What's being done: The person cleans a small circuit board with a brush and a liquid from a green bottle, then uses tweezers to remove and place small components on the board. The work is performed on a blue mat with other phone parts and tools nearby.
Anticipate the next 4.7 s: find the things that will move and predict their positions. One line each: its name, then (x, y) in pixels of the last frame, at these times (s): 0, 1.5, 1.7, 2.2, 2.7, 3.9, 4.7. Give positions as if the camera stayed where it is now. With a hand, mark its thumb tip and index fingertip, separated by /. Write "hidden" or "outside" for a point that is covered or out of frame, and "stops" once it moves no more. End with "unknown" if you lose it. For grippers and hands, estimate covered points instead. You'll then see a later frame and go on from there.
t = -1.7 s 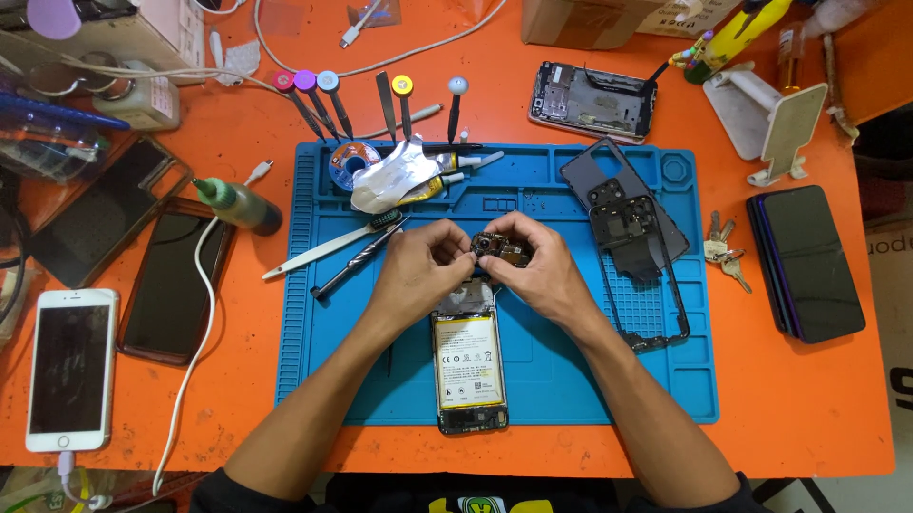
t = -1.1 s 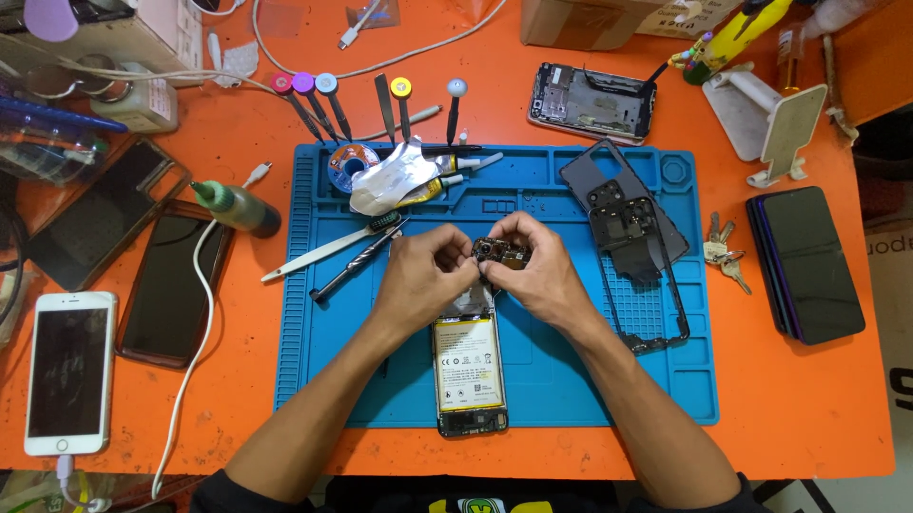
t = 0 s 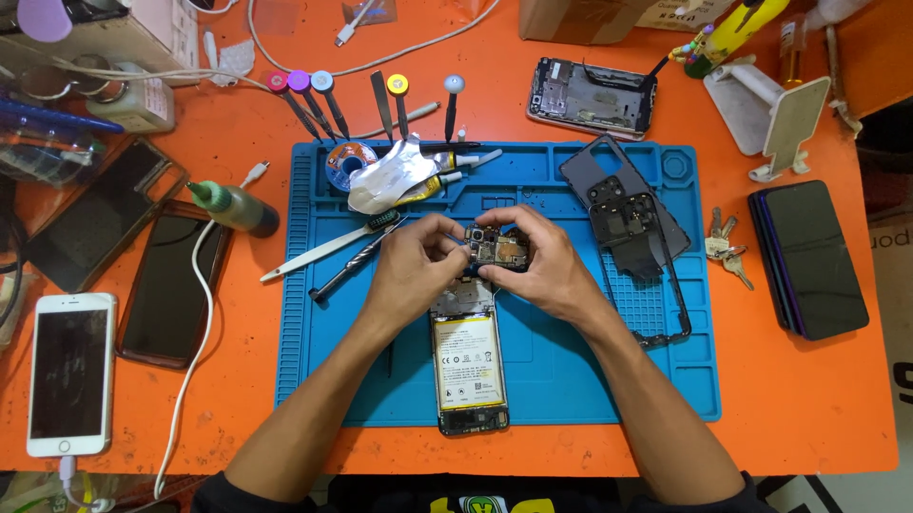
black tweezers: (391, 355) hidden (410, 257) (405, 205) (405, 221) (408, 232) (409, 233)
left hand: (464, 254)/(467, 241) (402, 237)/(405, 238) (401, 213)/(421, 199) (432, 211)/(449, 213) (460, 237)/(459, 225) (459, 245)/(464, 240) (461, 243)/(468, 240)
right hand: (484, 273)/(476, 222) (488, 277)/(482, 223) (489, 276)/(481, 221) (488, 270)/(494, 243) (483, 267)/(485, 251) (486, 265)/(484, 251) (486, 261)/(487, 240)

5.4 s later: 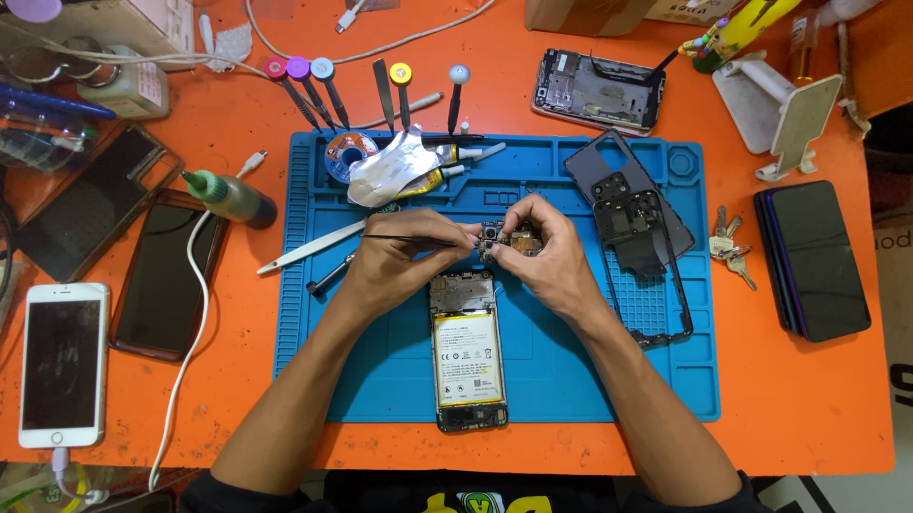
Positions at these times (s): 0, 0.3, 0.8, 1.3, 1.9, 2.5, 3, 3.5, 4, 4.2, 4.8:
black tweezers: (414, 238) (393, 195) (460, 224) (458, 223) (468, 230) (468, 229) (468, 229) (471, 233) (466, 229) stops
left hand: (468, 246)/(476, 242) (436, 210)/(447, 228) (476, 254)/(474, 253) (469, 255)/(467, 259) (474, 260)/(474, 262) (472, 257)/(470, 262) (469, 260)/(467, 262) (472, 263)/(470, 265) (467, 259)/(465, 267) (464, 254)/(471, 246) (474, 259)/(480, 218)
right hand: (497, 249)/(506, 231) (500, 248)/(510, 230) (491, 255)/(504, 241) (482, 254)/(495, 212) (487, 263)/(495, 219) (486, 258)/(496, 218) (486, 259)/(494, 223) (489, 265)/(501, 231) (488, 262)/(493, 219) (489, 263)/(493, 225) (486, 258)/(486, 214)

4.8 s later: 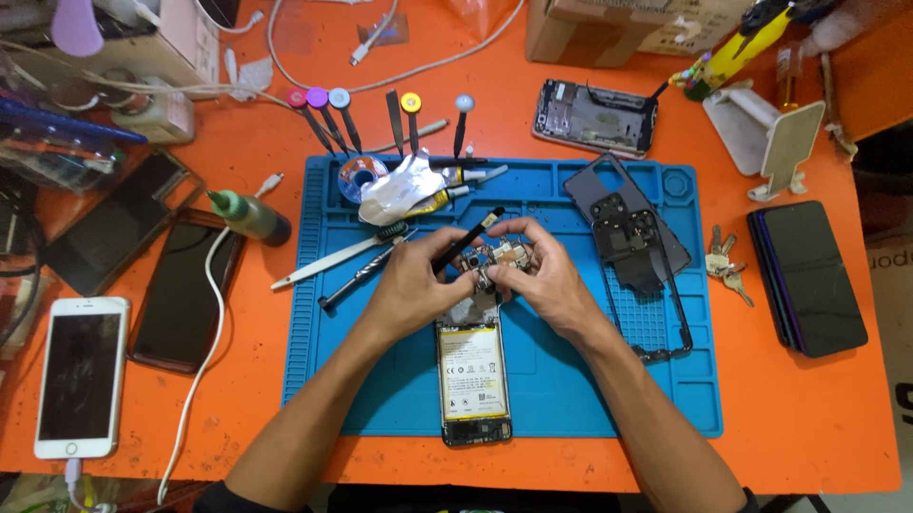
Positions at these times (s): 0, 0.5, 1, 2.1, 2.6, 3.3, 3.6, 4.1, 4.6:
small phone circuit board: (499, 261) (495, 261) (494, 253) (489, 251) (491, 252) (524, 231) (511, 240) (465, 255) (455, 254)
black tweezers: (466, 239) (476, 248) (464, 238) (471, 243) (479, 243) (434, 244) (428, 253) hidden hidden
left hand: (478, 274)/(484, 235) (480, 282)/(482, 248) (479, 268)/(480, 242) (473, 262)/(474, 230) (475, 262)/(474, 233) (430, 253)/(427, 247) (448, 253)/(437, 237) (452, 251)/(459, 232) (443, 244)/(451, 227)
right hand: (490, 273)/(489, 231) (490, 277)/(489, 236) (494, 273)/(493, 215) (486, 278)/(488, 201) (486, 280)/(488, 203) (543, 226)/(542, 195) (517, 246)/(524, 208) (514, 245)/(511, 219) (496, 257)/(493, 253)

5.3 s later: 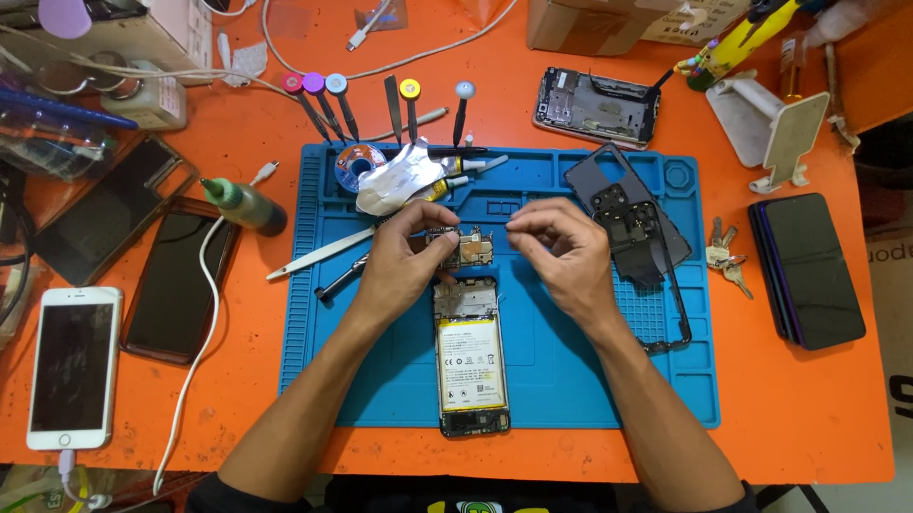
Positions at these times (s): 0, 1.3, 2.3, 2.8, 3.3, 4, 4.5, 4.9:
small phone circuit board: (459, 248) (469, 254) (469, 253) (476, 257) (471, 256) (487, 243) (479, 259) (447, 225)
tiny black camera module: (511, 237) (494, 237) (497, 238) (503, 241) (500, 243) (517, 230) (509, 249) (475, 215)
left hand: (453, 239)/(458, 222) (467, 248)/(471, 233) (466, 248)/(470, 231) (475, 252)/(477, 237) (471, 248)/(476, 235) (477, 259)/(479, 215) (488, 266)/(491, 236) (456, 234)/(435, 202)
right hand: (513, 234)/(511, 225) (498, 249)/(505, 229) (498, 243)/(495, 249) (500, 247)/(501, 255) (494, 253)/(501, 255) (512, 243)/(522, 246) (500, 258)/(511, 260) (572, 201)/(564, 186)

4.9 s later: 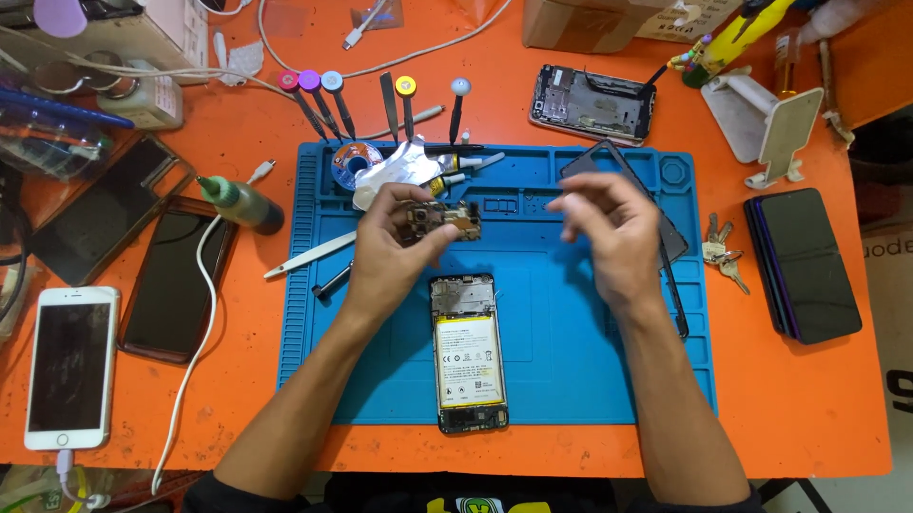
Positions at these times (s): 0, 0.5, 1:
left hand: (453, 230)/(432, 198) (435, 220)/(427, 189) (441, 226)/(439, 196)
right hand: (568, 196)/(560, 182) (557, 204)/(553, 192) (502, 261)/(498, 240)

